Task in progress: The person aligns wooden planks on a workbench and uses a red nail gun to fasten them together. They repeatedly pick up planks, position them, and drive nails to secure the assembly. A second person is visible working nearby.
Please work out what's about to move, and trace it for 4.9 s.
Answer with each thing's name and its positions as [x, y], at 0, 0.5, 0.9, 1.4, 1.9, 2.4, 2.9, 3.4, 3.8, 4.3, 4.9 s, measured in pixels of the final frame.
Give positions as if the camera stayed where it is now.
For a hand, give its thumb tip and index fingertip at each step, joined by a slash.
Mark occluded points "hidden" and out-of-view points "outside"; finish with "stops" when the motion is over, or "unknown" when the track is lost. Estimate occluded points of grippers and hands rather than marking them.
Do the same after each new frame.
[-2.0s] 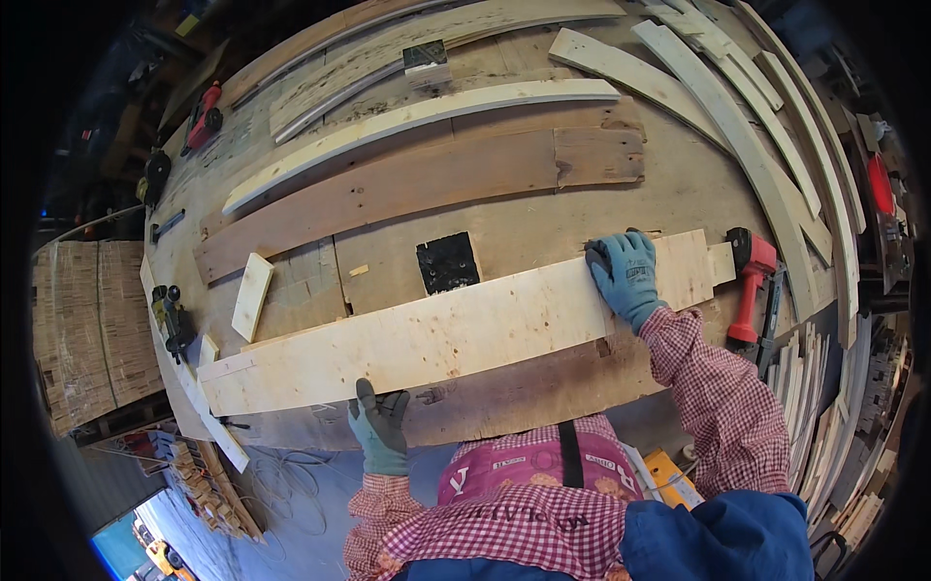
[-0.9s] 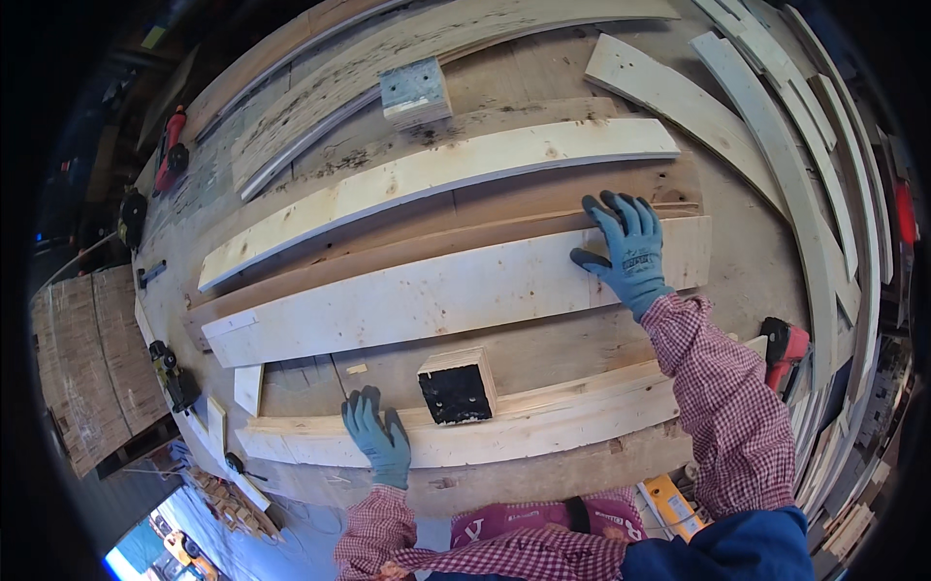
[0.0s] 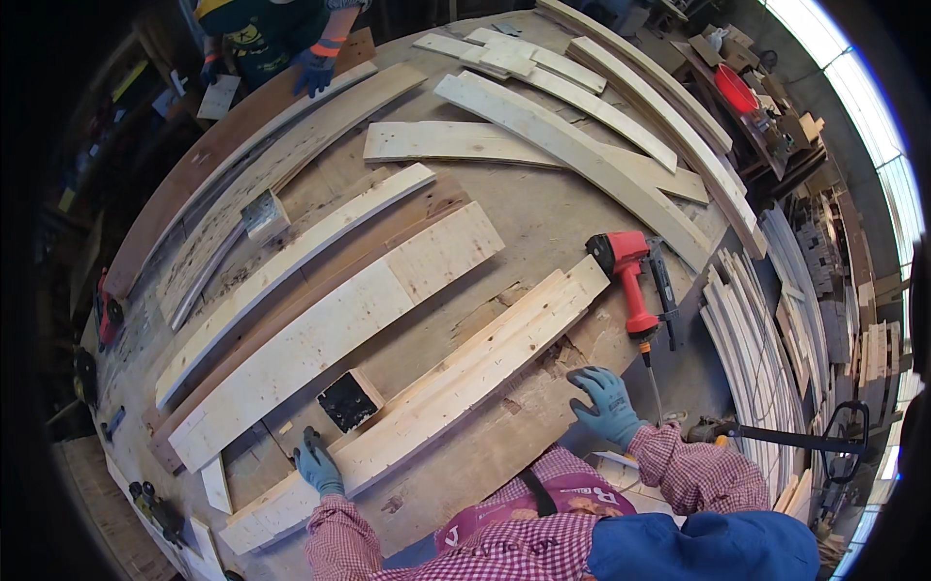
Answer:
long pale plank: [596, 150] [596, 150] [596, 150] [596, 150] [596, 150] [596, 150] [596, 150] [553, 153] [555, 154] [577, 148] [574, 189]
left hand: [310, 441]/[306, 431] [393, 506]/[377, 499] [462, 473]/[441, 468] [494, 466]/[470, 465] [527, 452]/[502, 448] [523, 438]/[501, 437] [525, 417]/[506, 412] [514, 421]/[498, 421] unknown
right hand: [574, 407]/[572, 377] [688, 330]/[701, 321] [677, 246]/[687, 236] [640, 191]/[635, 160] [646, 198]/[631, 158] [648, 201]/[635, 164] [650, 208]/[634, 167] [618, 221]/[621, 175] [617, 205]/[619, 179] [619, 171]/[622, 164] [592, 203]/[598, 174]

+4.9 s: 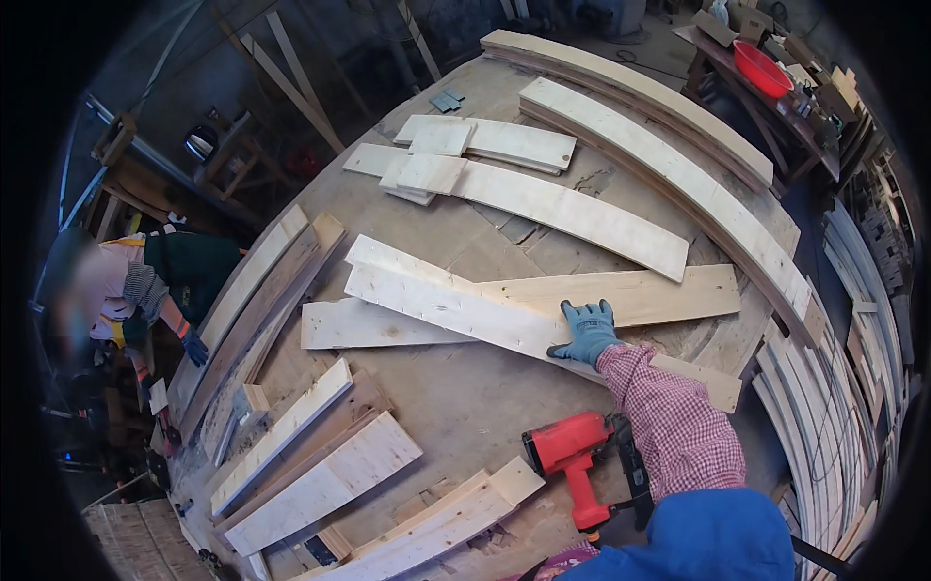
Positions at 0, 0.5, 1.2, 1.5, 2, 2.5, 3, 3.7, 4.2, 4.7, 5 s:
long pale plank: [531, 334] [527, 330] [511, 343] [511, 332] [531, 348] [532, 345] [481, 406] stops
long pale plank with staples: [458, 286] [458, 286] [464, 308] [471, 300] [500, 328] [492, 325] [472, 342] [472, 342] hidden hidden hidden
right hand: [550, 356]/[565, 303] [549, 368]/[565, 318] [541, 371]/[556, 323] [557, 365]/[565, 322] [600, 361]/[599, 319] [601, 367]/[600, 332] [539, 477]/[534, 455] outside/[440, 577] outside/[394, 575] outside outside

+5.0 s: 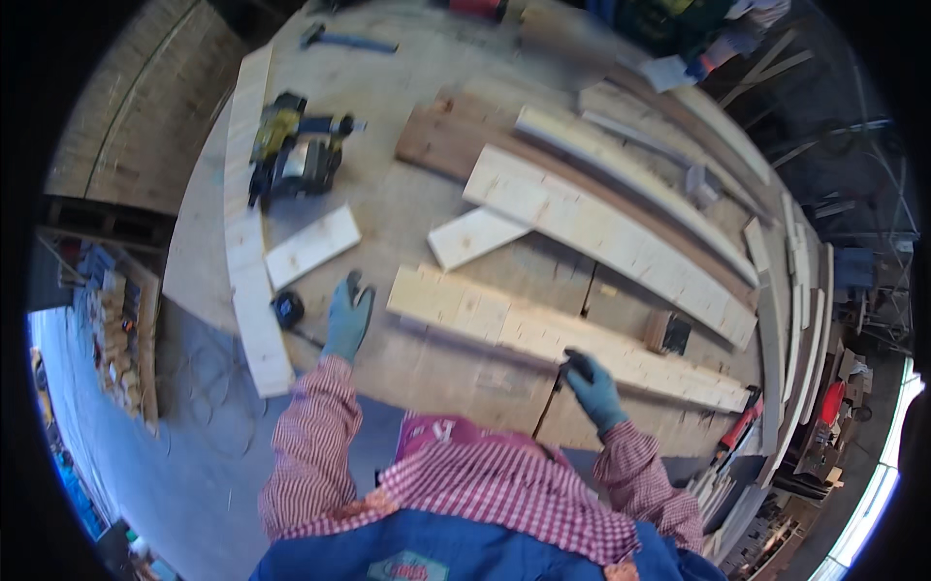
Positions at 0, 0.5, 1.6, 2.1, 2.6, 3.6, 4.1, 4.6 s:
short pale wood offcut: [313, 247] [313, 247] [313, 247] [313, 247] [313, 247] [313, 247] [317, 249] [349, 232]
left hand: [371, 295]/[358, 279] [409, 276]/[408, 276] [365, 325]/[374, 324] [380, 347]/[384, 344] [376, 354]/[378, 352] [378, 331]/[355, 307] [342, 284]/[314, 234] [344, 264]/[326, 217]
right hand: [565, 372]/[566, 354] [570, 368]/[578, 353] [556, 373]/[576, 352] [559, 376]/[574, 351] outside [558, 350]/[554, 339] [512, 386]/[512, 376] [507, 384]/[511, 368]

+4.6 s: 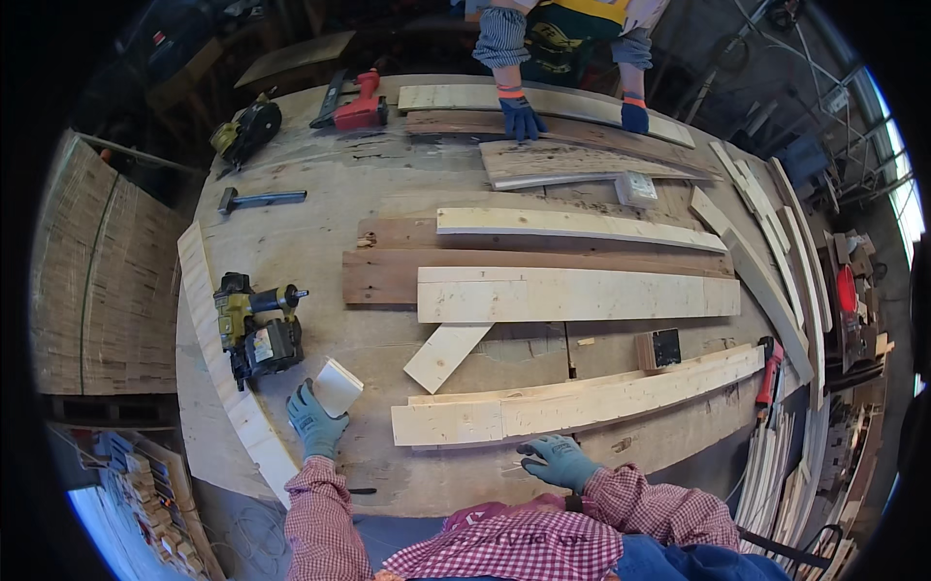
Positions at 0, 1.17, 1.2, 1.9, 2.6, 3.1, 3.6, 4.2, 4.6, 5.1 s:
short pale wood offcut: [335, 389] [614, 445] [612, 433] [583, 373] [489, 433] [538, 415] [525, 388] [435, 419] [324, 393] [338, 402]
black tape measure: [311, 463] [311, 463] [311, 463] [311, 463] [325, 467] [360, 352] [355, 255] hidden hidden hidden
left hand: [342, 414]/[309, 380] [567, 484]/[568, 443] [566, 478]/[564, 441] [397, 503]/[362, 517] [351, 460]/[313, 473] [366, 339]/[369, 336] [368, 253]/[362, 241] [414, 429]/[429, 419] [313, 410]/[324, 412] [450, 377]/[417, 335]
right hand: [523, 466]/[521, 450] [610, 441]/[599, 427] [622, 425]/[608, 414] [633, 387]/[622, 378] [559, 431]/[557, 424] [592, 434]/[589, 432] [582, 406]/[576, 399] [498, 426]/[490, 426] [552, 405]/[543, 403] [565, 406]/[557, 404]

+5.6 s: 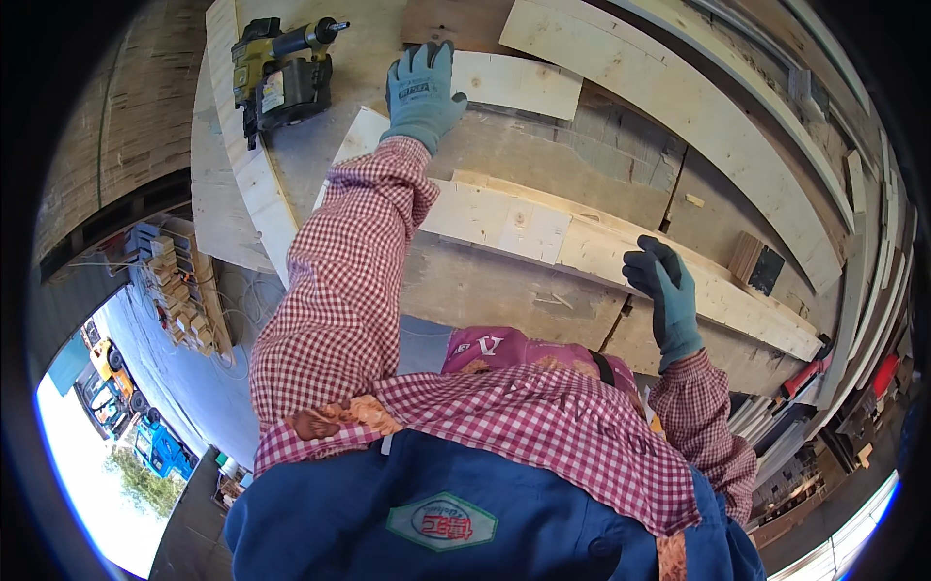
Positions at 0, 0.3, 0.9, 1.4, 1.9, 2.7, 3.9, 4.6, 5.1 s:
wide pale layered plank: [706, 113] [706, 113] [689, 110] [650, 113] [670, 170] [695, 252] [658, 279] [662, 266] [660, 263]
left hand: [458, 93]/[446, 43] [518, 204]/[506, 151] [574, 204]/[572, 175] [584, 201]/[564, 149] [466, 141]/[478, 120] [409, 247]/[439, 224] [442, 236]/[460, 231] [461, 218]/[465, 220] [456, 207]/[462, 210]
right hand: [651, 255]/[644, 240] [688, 202]/[713, 170] [702, 167]/[722, 97] [745, 226]/[729, 118] [740, 212]/[757, 170] [736, 253]/[723, 239] [677, 294]/[662, 287] [686, 279]/[663, 286] [686, 278]/[665, 282]

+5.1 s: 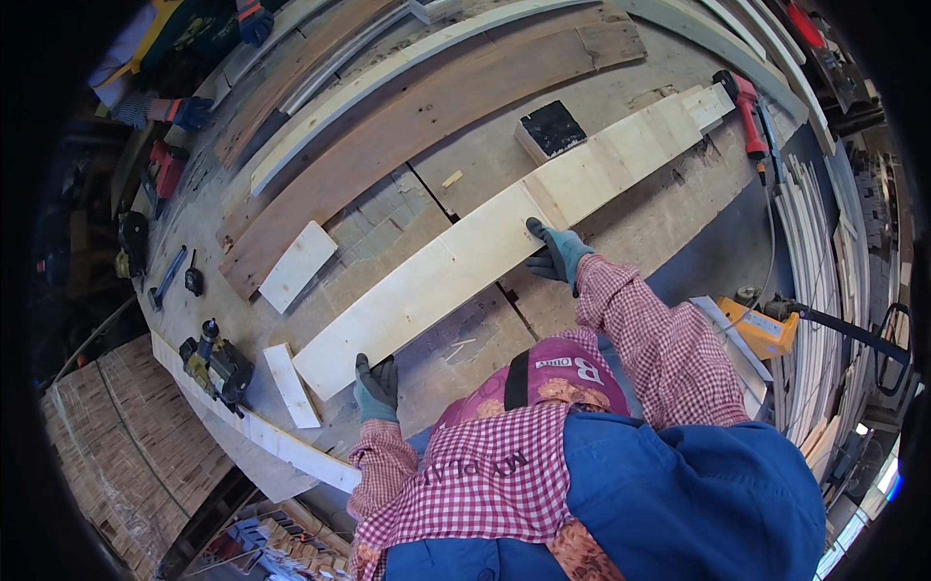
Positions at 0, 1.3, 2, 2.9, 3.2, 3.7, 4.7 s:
wide pale layered plank: [492, 241] [568, 189] [570, 185] [606, 167] stops
left hand: [356, 356]/[370, 352] [501, 195]/[488, 195] [489, 197]/[480, 196] [524, 194]/[489, 187] [652, 177]/[627, 141] [643, 180]/[605, 165] [638, 186]/[613, 180]
right hand: [528, 222]/[532, 241] [647, 255]/[634, 257] [689, 268]/[684, 265] [720, 142]/[711, 135] [745, 184]/[737, 176] [758, 88]/[762, 74] [735, 35]/[729, 20]

